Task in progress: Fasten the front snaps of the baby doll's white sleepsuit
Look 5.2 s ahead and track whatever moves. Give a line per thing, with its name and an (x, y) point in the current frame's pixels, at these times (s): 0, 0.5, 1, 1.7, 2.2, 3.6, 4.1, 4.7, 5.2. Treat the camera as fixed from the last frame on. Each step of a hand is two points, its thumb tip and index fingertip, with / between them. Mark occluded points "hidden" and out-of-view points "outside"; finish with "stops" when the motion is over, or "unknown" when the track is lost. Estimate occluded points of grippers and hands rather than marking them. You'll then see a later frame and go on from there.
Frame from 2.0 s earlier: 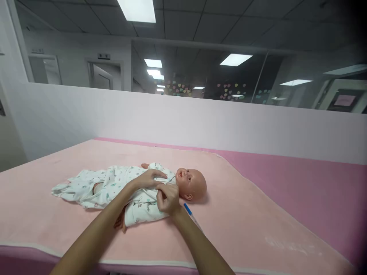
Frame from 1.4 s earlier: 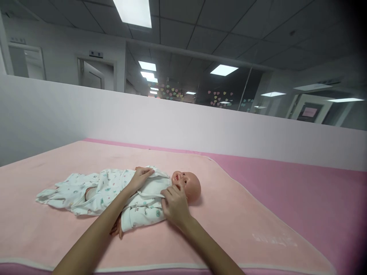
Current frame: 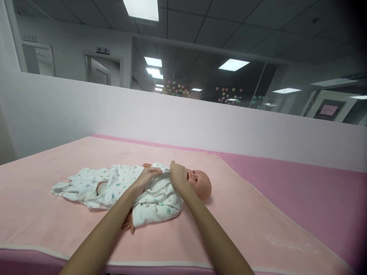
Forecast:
left hand: (163, 170)/(165, 171) (160, 167)/(162, 168) (163, 171)/(166, 172) (144, 158)/(149, 158) (156, 168)/(157, 163) (160, 171)/(156, 175) (160, 172)/(157, 173) stops
right hand: (170, 172)/(171, 170) (170, 166)/(172, 163) (170, 171)/(171, 166) (152, 163)/(160, 164) (154, 165)/(156, 169) (199, 172)/(195, 173) (199, 173)/(193, 174) (199, 172)/(193, 170) (200, 171)/(195, 165)

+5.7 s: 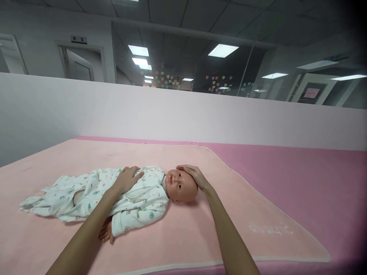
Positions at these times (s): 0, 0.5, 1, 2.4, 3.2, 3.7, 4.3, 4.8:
left hand: (143, 172)/(141, 171) (143, 172)/(141, 171) (143, 172)/(142, 170) (146, 168)/(152, 169) (150, 174)/(154, 175) (154, 171)/(153, 179) (160, 179)/(162, 180) (158, 175)/(161, 173)
right hand: (184, 167)/(179, 168) (183, 169)/(177, 165) (182, 168)/(178, 167) (157, 172)/(158, 175) (163, 191)/(161, 193) (160, 183)/(154, 184) (161, 182)/(159, 184) (161, 181)/(159, 183)

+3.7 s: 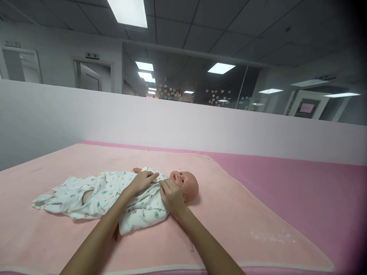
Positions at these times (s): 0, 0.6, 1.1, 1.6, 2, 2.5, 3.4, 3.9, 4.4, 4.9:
left hand: (159, 175)/(157, 182) (164, 182)/(166, 184) (162, 178)/(165, 177) (162, 178)/(166, 176) (161, 182)/(166, 179) (160, 179)/(165, 178) (161, 180)/(163, 180) (161, 181)/(162, 183) (161, 184)/(162, 183) (162, 186)/(163, 181)
right hand: (164, 186)/(158, 187) (165, 186)/(163, 188) (165, 184)/(163, 186) (166, 182)/(163, 183) (165, 182)/(163, 180) (164, 183)/(160, 181) (166, 183)/(159, 179) stops

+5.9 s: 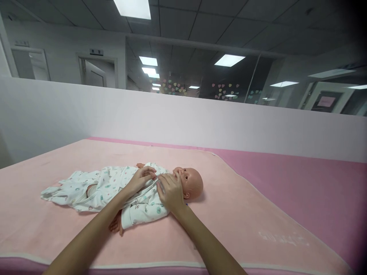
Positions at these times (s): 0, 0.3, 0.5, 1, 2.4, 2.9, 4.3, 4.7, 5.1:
left hand: (156, 175)/(157, 172) (154, 181)/(156, 172) (154, 181)/(157, 173) (154, 181)/(156, 172) (152, 182)/(155, 167) (153, 181)/(157, 170) (136, 184)/(142, 178) (136, 181)/(140, 178) (137, 180)/(140, 177)
right hand: (159, 182)/(156, 178) (156, 183)/(155, 185) (156, 183)/(156, 185) (157, 182)/(156, 185) (157, 182)/(156, 184) (155, 184)/(155, 183) (159, 184)/(154, 185) (141, 189)/(134, 181) (142, 191)/(140, 190)

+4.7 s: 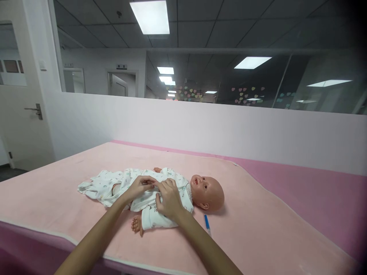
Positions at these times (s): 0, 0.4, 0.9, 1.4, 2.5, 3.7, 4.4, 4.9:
right hand: (159, 194)/(153, 186) (160, 196)/(159, 195) (158, 190)/(158, 190) stops

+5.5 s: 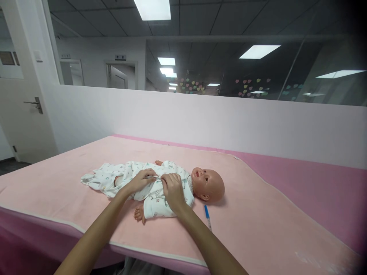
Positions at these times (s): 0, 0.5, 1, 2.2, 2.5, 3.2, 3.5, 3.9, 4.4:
left hand: (156, 178)/(160, 179) (156, 179)/(159, 179) (158, 177)/(160, 179) (159, 176)/(161, 179) (159, 176)/(161, 179) (159, 176)/(161, 179) (159, 176)/(161, 179) (159, 176)/(160, 178) (154, 173)/(150, 172)
right hand: (163, 179)/(161, 181) (162, 180)/(160, 181) (159, 182)/(160, 181) (160, 181)/(160, 180) (160, 181)/(160, 180) (160, 181)/(160, 180) (160, 181)/(160, 180) (160, 181)/(160, 180) (168, 174)/(164, 173)

